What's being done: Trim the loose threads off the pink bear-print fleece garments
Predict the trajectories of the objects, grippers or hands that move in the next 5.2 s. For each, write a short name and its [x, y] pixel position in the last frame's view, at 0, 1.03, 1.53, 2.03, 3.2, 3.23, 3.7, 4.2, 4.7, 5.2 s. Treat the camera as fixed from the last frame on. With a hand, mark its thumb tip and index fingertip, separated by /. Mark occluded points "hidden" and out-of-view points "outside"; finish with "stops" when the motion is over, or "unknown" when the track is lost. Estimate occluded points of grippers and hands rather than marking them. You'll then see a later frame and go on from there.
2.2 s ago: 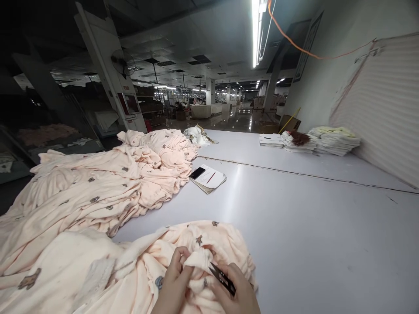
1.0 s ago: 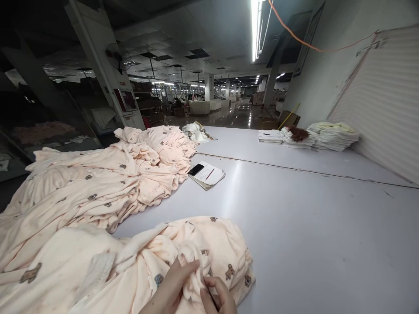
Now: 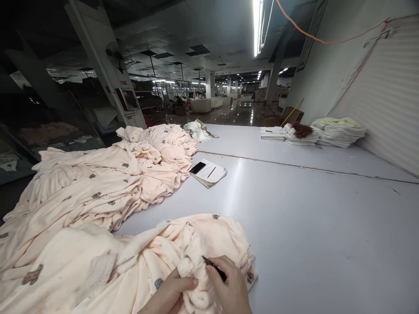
black thread snips: [215, 268] [234, 252] [242, 246] [237, 260] [239, 260] [237, 261] [234, 271] [238, 275] [238, 266] [241, 268]
pink bear-print fleece garment: [180, 262] [185, 249] [184, 251] [183, 254] [184, 250] stops
left hand: [199, 283]/[204, 258] [227, 251]/[232, 242] [227, 246]/[225, 251] unknown

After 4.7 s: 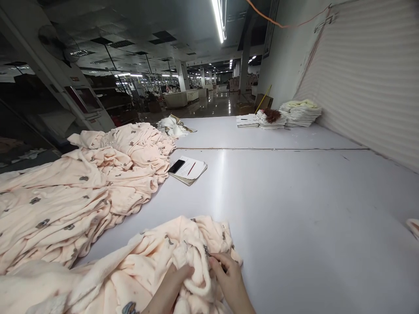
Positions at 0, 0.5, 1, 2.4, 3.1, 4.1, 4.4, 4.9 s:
black thread snips: [219, 263] [222, 264] [216, 268] [224, 265] [218, 261] [204, 262] [208, 258] [213, 247]
left hand: [197, 268]/[199, 249] [193, 273]/[194, 255] [192, 277]/[197, 257] [208, 276]/[208, 261] [188, 267]/[195, 253] [183, 253]/[190, 248] [183, 255]/[192, 248] [183, 258]/[185, 257]
right hand: [212, 259]/[207, 257] [212, 258]/[208, 262] [212, 265]/[208, 264] [214, 262]/[211, 251] [217, 265]/[214, 248] [198, 263]/[197, 253] [202, 256]/[198, 250] [206, 251]/[207, 237]

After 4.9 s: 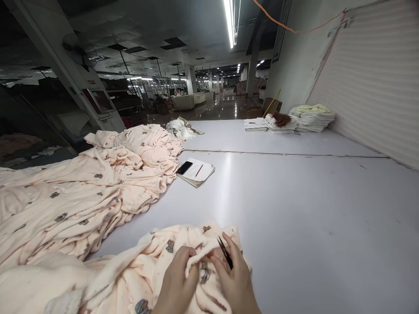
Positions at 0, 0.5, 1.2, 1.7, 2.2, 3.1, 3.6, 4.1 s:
black thread snips: [225, 253] [206, 262] [210, 266] [229, 271] [230, 299] [220, 308] [226, 302] [242, 231]
pink bear-print fleece garment: [170, 270] [170, 266] [169, 266] [176, 265] [179, 265] [170, 278] [171, 276] [173, 263]
left hand: [195, 262]/[197, 261] [187, 265]/[180, 265] [195, 266]/[183, 267] [188, 294]/[198, 292] [196, 267]/[199, 267] outside [191, 313]/outside [224, 291]/[221, 295]
right hand: [218, 256]/[218, 241] [207, 263]/[200, 256] [205, 264]/[199, 266] [223, 270]/[223, 274] [220, 282]/[219, 291] outside [222, 308]/outside [236, 231]/[238, 231]

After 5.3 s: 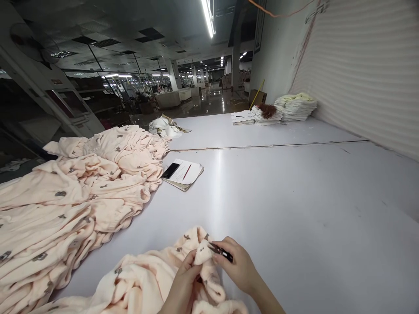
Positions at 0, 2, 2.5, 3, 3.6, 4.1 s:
black thread snips: [221, 251] [226, 253] [223, 260] [227, 259] [221, 241] [217, 252]
right hand: [215, 255]/[208, 246] [219, 252]/[219, 259] [224, 258]/[217, 257] [223, 259]/[219, 254] [215, 245]/[213, 244] [206, 259]/[209, 258]

